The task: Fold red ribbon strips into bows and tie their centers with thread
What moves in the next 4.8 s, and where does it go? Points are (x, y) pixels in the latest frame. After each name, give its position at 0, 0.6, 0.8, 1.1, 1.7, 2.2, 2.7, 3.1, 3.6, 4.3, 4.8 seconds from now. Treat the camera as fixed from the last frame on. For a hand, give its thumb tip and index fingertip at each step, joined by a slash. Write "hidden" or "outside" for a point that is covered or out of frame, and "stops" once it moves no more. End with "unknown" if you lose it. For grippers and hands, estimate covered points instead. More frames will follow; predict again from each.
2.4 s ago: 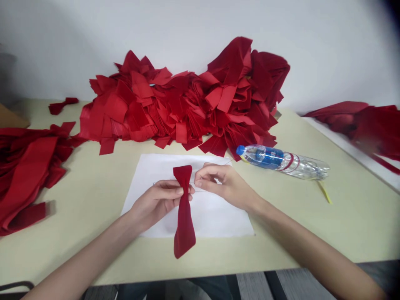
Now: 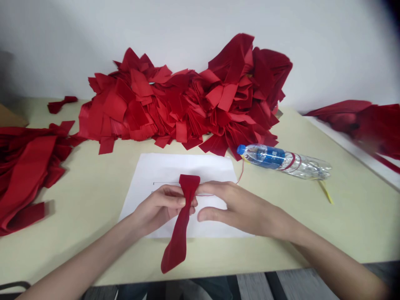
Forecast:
red ribbon bow: (187, 207) (188, 198) (189, 196) (187, 199) (189, 199) (185, 199) (183, 199) (184, 200) (190, 205) (193, 205) (196, 208)
red thread: (241, 172) (200, 185) (233, 165) (236, 168) (236, 167) (199, 186) (197, 193) (198, 200) (232, 169) (237, 169) (238, 169)
left hand: (188, 202)/(193, 201) (187, 189)/(190, 194) (188, 191)/(189, 195) (189, 189)/(189, 195) (188, 188)/(189, 193) (184, 189)/(190, 193) (184, 190)/(187, 195) (187, 192)/(191, 193) (191, 198)/(190, 201) (196, 203)/(193, 203) (197, 210)/(194, 209)
right hand: (200, 212)/(192, 199) (202, 186)/(203, 196) (191, 195)/(191, 202) (189, 201)/(191, 204) (191, 185)/(194, 189) (204, 182)/(208, 186) (204, 195)/(202, 196) (195, 197)/(191, 191) (200, 220)/(198, 222) (199, 203)/(201, 208) (200, 207)/(206, 212)

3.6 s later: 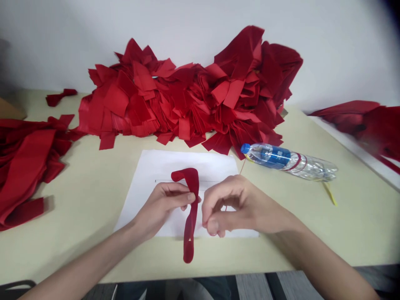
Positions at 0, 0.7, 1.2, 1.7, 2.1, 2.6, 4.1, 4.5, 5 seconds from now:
red ribbon bow: (194, 205) (197, 205) (200, 207) (197, 208) (193, 210) (186, 199) (189, 211) (193, 248) (193, 233)
red thread: (241, 169) (244, 169) (245, 169) (246, 171) (252, 171) (251, 171) (253, 171) (242, 174) hidden
left hand: (196, 197)/(194, 200) (200, 203)/(197, 203) (201, 210)/(198, 208) (201, 220)/(195, 210) (196, 199)/(197, 204) (187, 190)/(192, 191) (194, 198)/(192, 199) (196, 240)/(205, 234) (194, 228)/(200, 224)
right hand: (207, 221)/(205, 223) (204, 203)/(206, 208) (204, 207)/(210, 211) (204, 208)/(210, 214) (207, 201)/(207, 206) (207, 201)/(208, 205) (218, 209)/(217, 218) (211, 231)/(204, 226) (198, 186)/(200, 189)

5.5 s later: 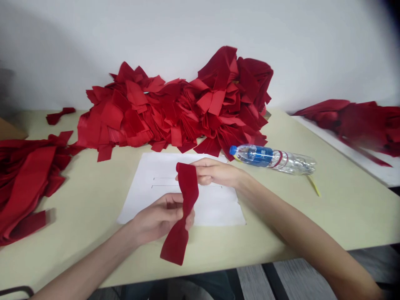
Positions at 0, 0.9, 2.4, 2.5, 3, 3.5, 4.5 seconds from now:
red ribbon bow: (184, 217) (184, 200) (182, 202) (180, 199) (191, 263) (178, 201) (188, 242)
red thread: hidden hidden (193, 189) (193, 198) (200, 233) (193, 197) (229, 163)
left hand: (185, 211)/(188, 214) (185, 195)/(188, 195) (185, 193)/(176, 192) (182, 192)/(175, 189) (200, 263)/(190, 229) (184, 191)/(175, 190) (197, 247)/(196, 246)
right hand: (190, 171)/(192, 179) (191, 163)/(192, 165) (203, 194)/(202, 199) (209, 203)/(210, 209) (198, 211)/(198, 215) (201, 199)/(202, 204) (193, 213)/(190, 220)

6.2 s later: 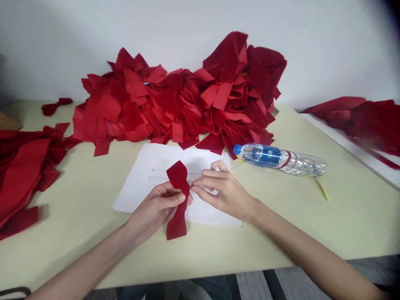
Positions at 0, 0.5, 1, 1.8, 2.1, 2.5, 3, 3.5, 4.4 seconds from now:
red ribbon bow: (183, 198) (185, 208) (180, 191) (185, 196) (180, 195) (183, 187) (187, 195) (178, 185) (182, 173)
red thread: (193, 187) (197, 188) (211, 183) (236, 173) stops
left hand: (187, 194)/(187, 195) (190, 210)/(189, 210) (181, 182)/(184, 183) (184, 203)/(183, 213) (172, 202)/(173, 201) (160, 190)/(160, 193) (166, 194)/(166, 192) (157, 189)/(157, 189) (152, 170)/(151, 169)
right hand: (196, 188)/(192, 192) (201, 184)/(213, 198) (214, 165)/(204, 163) (190, 186)/(183, 188) (198, 185)/(197, 184) (201, 183)/(202, 182) (195, 195)/(194, 195) (207, 180)/(208, 178) (213, 172)/(216, 171)

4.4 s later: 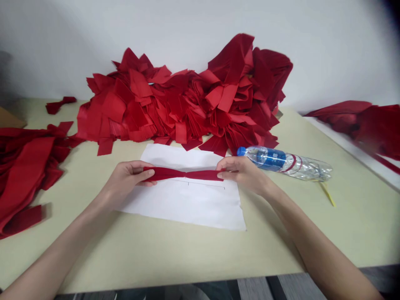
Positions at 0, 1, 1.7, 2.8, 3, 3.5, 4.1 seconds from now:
red ribbon bow: (186, 174) (196, 187) (198, 191) (183, 191) (186, 181) (177, 176) (172, 174)
white paper sheet with measuring lines: (186, 185) (186, 185) (186, 185) (174, 203) stops
left hand: (156, 171)/(154, 170) (191, 186)/(190, 188) (193, 187)/(194, 191) (177, 197)/(181, 191) (165, 194)/(158, 196) (152, 183)/(150, 186) (147, 178)/(146, 176)
right hand: (217, 175)/(220, 173) (191, 192)/(198, 192) (197, 184)/(202, 187) (204, 185)/(197, 171) (205, 177)/(204, 167) (206, 169)/(208, 163) (208, 169)/(208, 161)

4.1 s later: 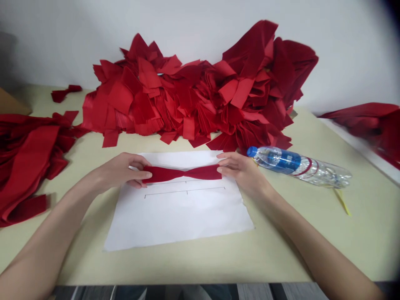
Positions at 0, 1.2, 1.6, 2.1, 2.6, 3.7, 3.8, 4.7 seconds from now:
red ribbon bow: (186, 173) (185, 174) (184, 175) (340, 124) (395, 180) outside stops
left hand: (153, 174)/(152, 172) (151, 176)/(147, 172) (151, 177)/(147, 172) (73, 151)/(67, 149) (68, 161)/(59, 156) unknown
right hand: (217, 168)/(218, 160) (219, 171)/(218, 162) (211, 168)/(207, 159) (332, 134)/(333, 129) (348, 169)/(353, 164) (222, 192)/(214, 191) (223, 191)/(214, 190) (210, 196)/(202, 192)

